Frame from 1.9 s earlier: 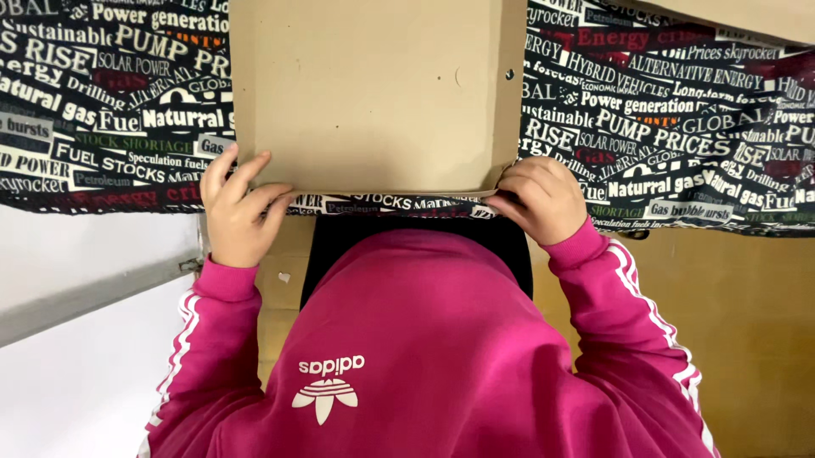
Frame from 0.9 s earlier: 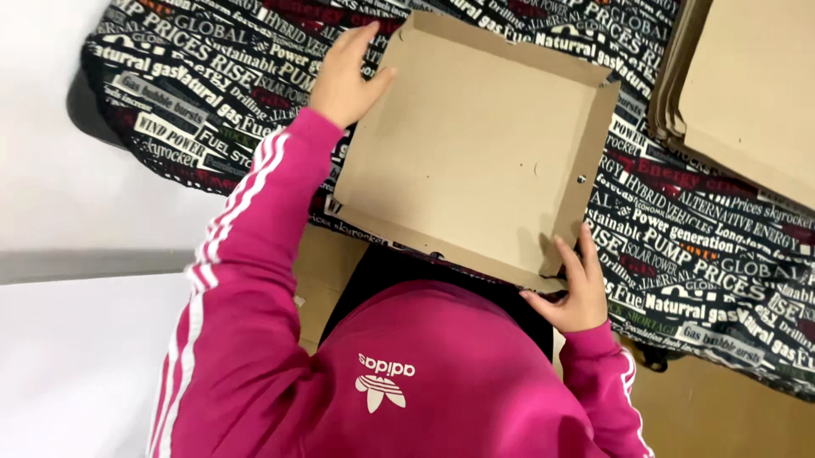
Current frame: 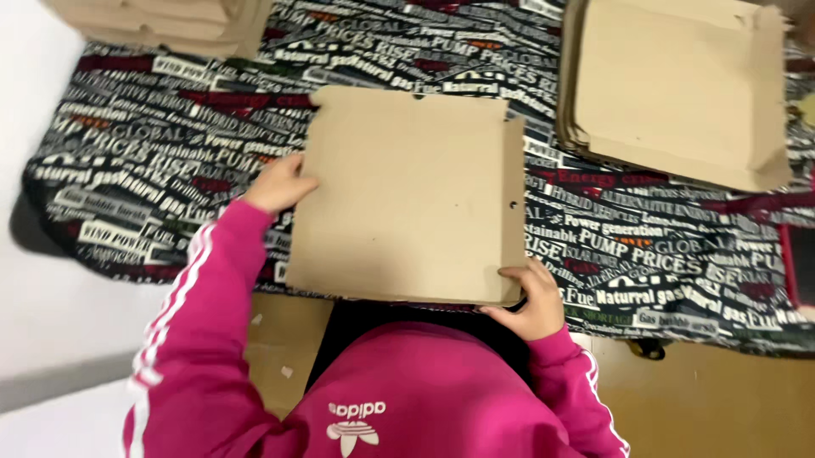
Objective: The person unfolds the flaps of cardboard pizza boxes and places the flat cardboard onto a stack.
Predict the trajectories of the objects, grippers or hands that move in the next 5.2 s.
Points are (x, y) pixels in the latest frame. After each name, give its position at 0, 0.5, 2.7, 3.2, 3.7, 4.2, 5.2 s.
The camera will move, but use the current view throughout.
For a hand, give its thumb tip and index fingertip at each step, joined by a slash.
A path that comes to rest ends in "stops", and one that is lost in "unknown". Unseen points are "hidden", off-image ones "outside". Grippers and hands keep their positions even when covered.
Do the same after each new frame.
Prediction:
brown cardboard pizza box lid: (407, 197) (470, 126) (662, 94) stops
brown cardboard pizza box lid: hidden hidden hidden hidden outside outside (407, 217)
left hand: (321, 180)/(312, 168) (349, 170)/(336, 144) unknown
right hand: (481, 308)/(501, 269) (565, 279)/(556, 245) (648, 193)/(628, 211) (639, 201)/(626, 213) (632, 200)/(621, 207) (632, 201)/(622, 209) (538, 273)/(548, 211)

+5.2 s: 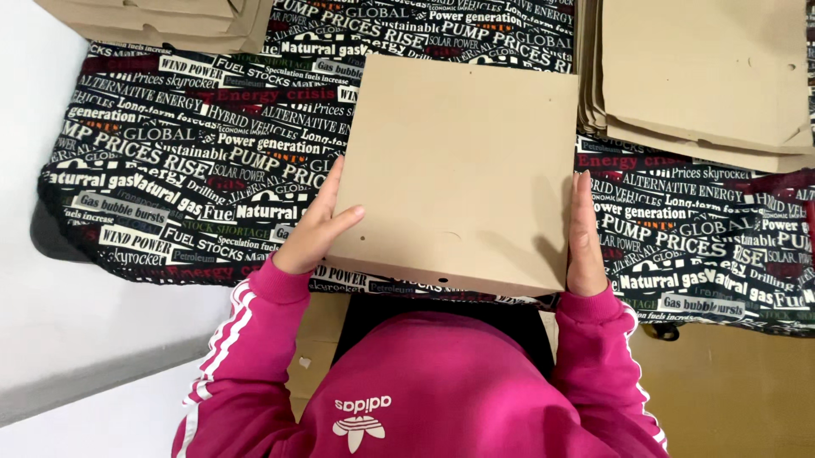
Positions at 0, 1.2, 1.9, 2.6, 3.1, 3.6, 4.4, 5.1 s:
brown cardboard pizza box lid: (458, 172) (180, 162) (203, 170) stops
left hand: (359, 210)/(339, 158) (120, 269)/(116, 270) (332, 260)/(316, 246) (360, 254)/(352, 249) (364, 253)/(344, 251) (368, 254)/(347, 253) (370, 255)/(347, 254) (356, 260)/(334, 268)
right hand: (579, 229)/(583, 171) (535, 254)/(556, 211) (509, 281)/(535, 277) (517, 286)/(529, 285) (525, 292)/(528, 287) (526, 293)/(538, 284) (530, 287)/(544, 268) (532, 294)/(563, 286)

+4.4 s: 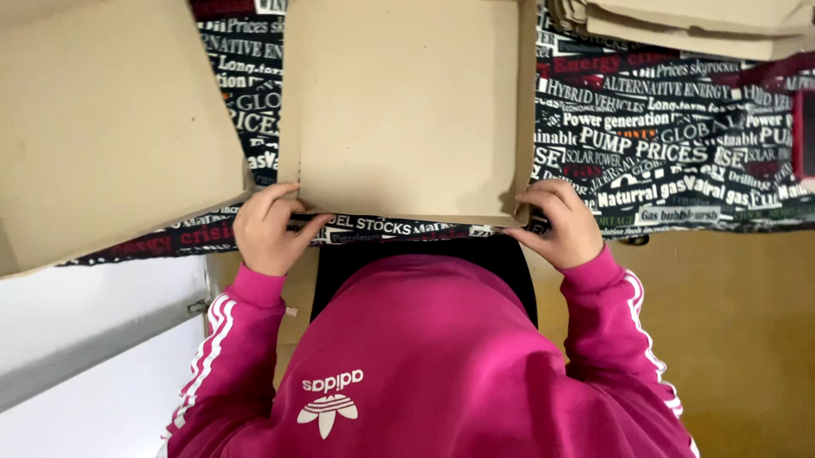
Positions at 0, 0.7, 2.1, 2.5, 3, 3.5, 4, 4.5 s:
brown cardboard pizza box base: (410, 102) (413, 118) (416, 120) (411, 119) (406, 123) (409, 125) (416, 136) (458, 101)
left hand: (327, 211)/(301, 213) (313, 219)/(288, 231) (321, 229)/(308, 219) (321, 229)/(307, 220) (316, 229)/(303, 221) (317, 229)/(305, 224) (274, 194)/(266, 170) (298, 196)/(283, 163)
right hand: (506, 226)/(520, 204) (508, 234)/(540, 222) (506, 253)/(535, 239) (553, 92)/(569, 66) (517, 16)/(520, 14) (504, 55)/(524, 16) (521, 162)/(538, 134) (585, 137)/(584, 122)

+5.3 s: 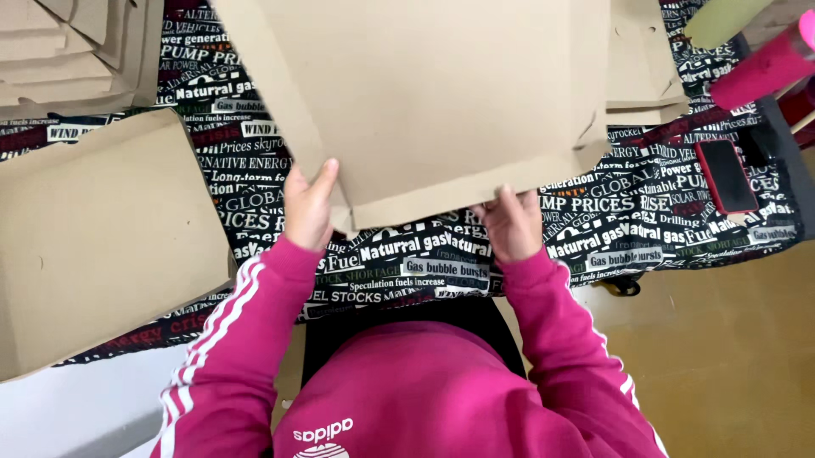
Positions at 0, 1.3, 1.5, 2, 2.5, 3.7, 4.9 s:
brown cardboard pizza box lid: (102, 242) (102, 242) (84, 241) (149, 229) (371, 172) (347, 199) (347, 205)
brown cardboard pizza box base: (427, 83) (563, 27) (490, 15) stops
left hand: (337, 156)/(326, 140) (286, 263)/(286, 257) (204, 300)/(184, 285) (246, 281)/(242, 280) (361, 260)/(368, 251) (288, 306)/(283, 304) (242, 176)/(221, 151)
right hand: (519, 188)/(515, 167) (598, 95)/(577, 115) (588, 103)/(570, 122) (585, 106)/(570, 121) (566, 134)/(559, 150) (453, 291)/(461, 275) (457, 154)/(458, 147)

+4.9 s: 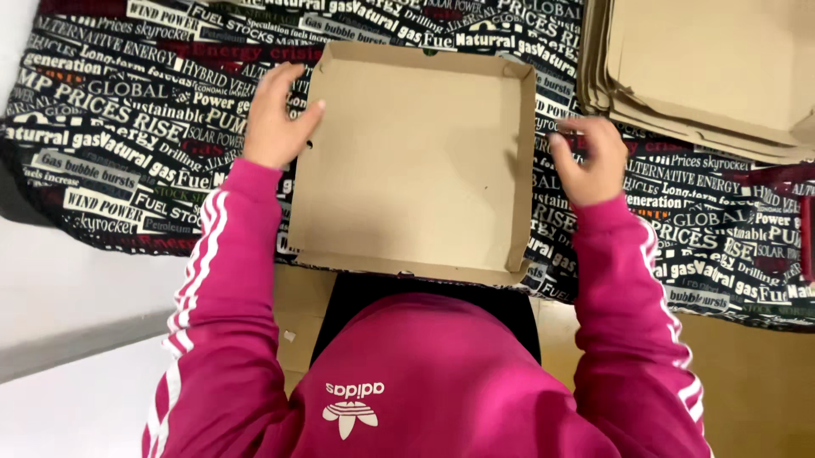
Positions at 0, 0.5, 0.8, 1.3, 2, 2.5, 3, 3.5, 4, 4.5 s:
brown cardboard pizza box lid: (414, 163) (416, 168) (419, 173) (413, 163) (417, 158) (400, 50) outside outside (735, 34) (725, 30)
left hand: (322, 104)/(306, 71) (325, 79)/(325, 49) (324, 78)/(332, 63) (322, 90)/(319, 37) (326, 83)/(330, 72) (267, 26)/(259, 4) (322, 51)/(313, 34) (370, 101)/(364, 63) (386, 128)/(397, 92) (379, 105)/(386, 84)
right hand: (554, 140)/(557, 132) (506, 90)/(520, 65) (505, 96)/(518, 74) (492, 111)/(520, 57) (496, 111)/(537, 63) (530, 88)/(528, 73) (634, 72)/(584, 36) (576, 84)/(592, 80) (749, 100)/(746, 126) (743, 111)/(716, 128)

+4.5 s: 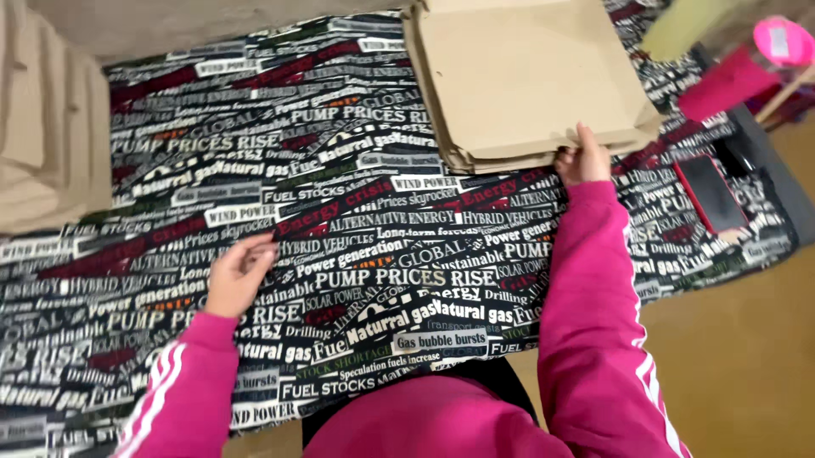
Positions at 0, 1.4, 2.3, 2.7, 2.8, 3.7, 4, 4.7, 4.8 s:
brown cardboard pizza box lid: (532, 74) (510, 104) stops
brown cardboard pizza box lid: hidden outside (312, 262) (312, 283) (317, 287) (270, 263) outside (41, 411) (41, 411)
brown cardboard pizza box base: hidden hidden hidden hidden hidden hidden (294, 290) (321, 276) (323, 277)
left hand: (269, 254)/(269, 232) outside (231, 358)/(206, 308) (242, 358)/(208, 315) (244, 362)/(207, 317) (154, 407)/(121, 369) outside outside/(62, 448) (180, 436)/(132, 427)
right hand: (584, 123)/(574, 140) (535, 148)/(536, 135) (441, 244)/(418, 208) (418, 280)/(412, 223) (421, 285)/(419, 225) (418, 398)/(433, 296) (444, 335)/(462, 278) (433, 340)/(451, 327) (431, 340)/(453, 332)

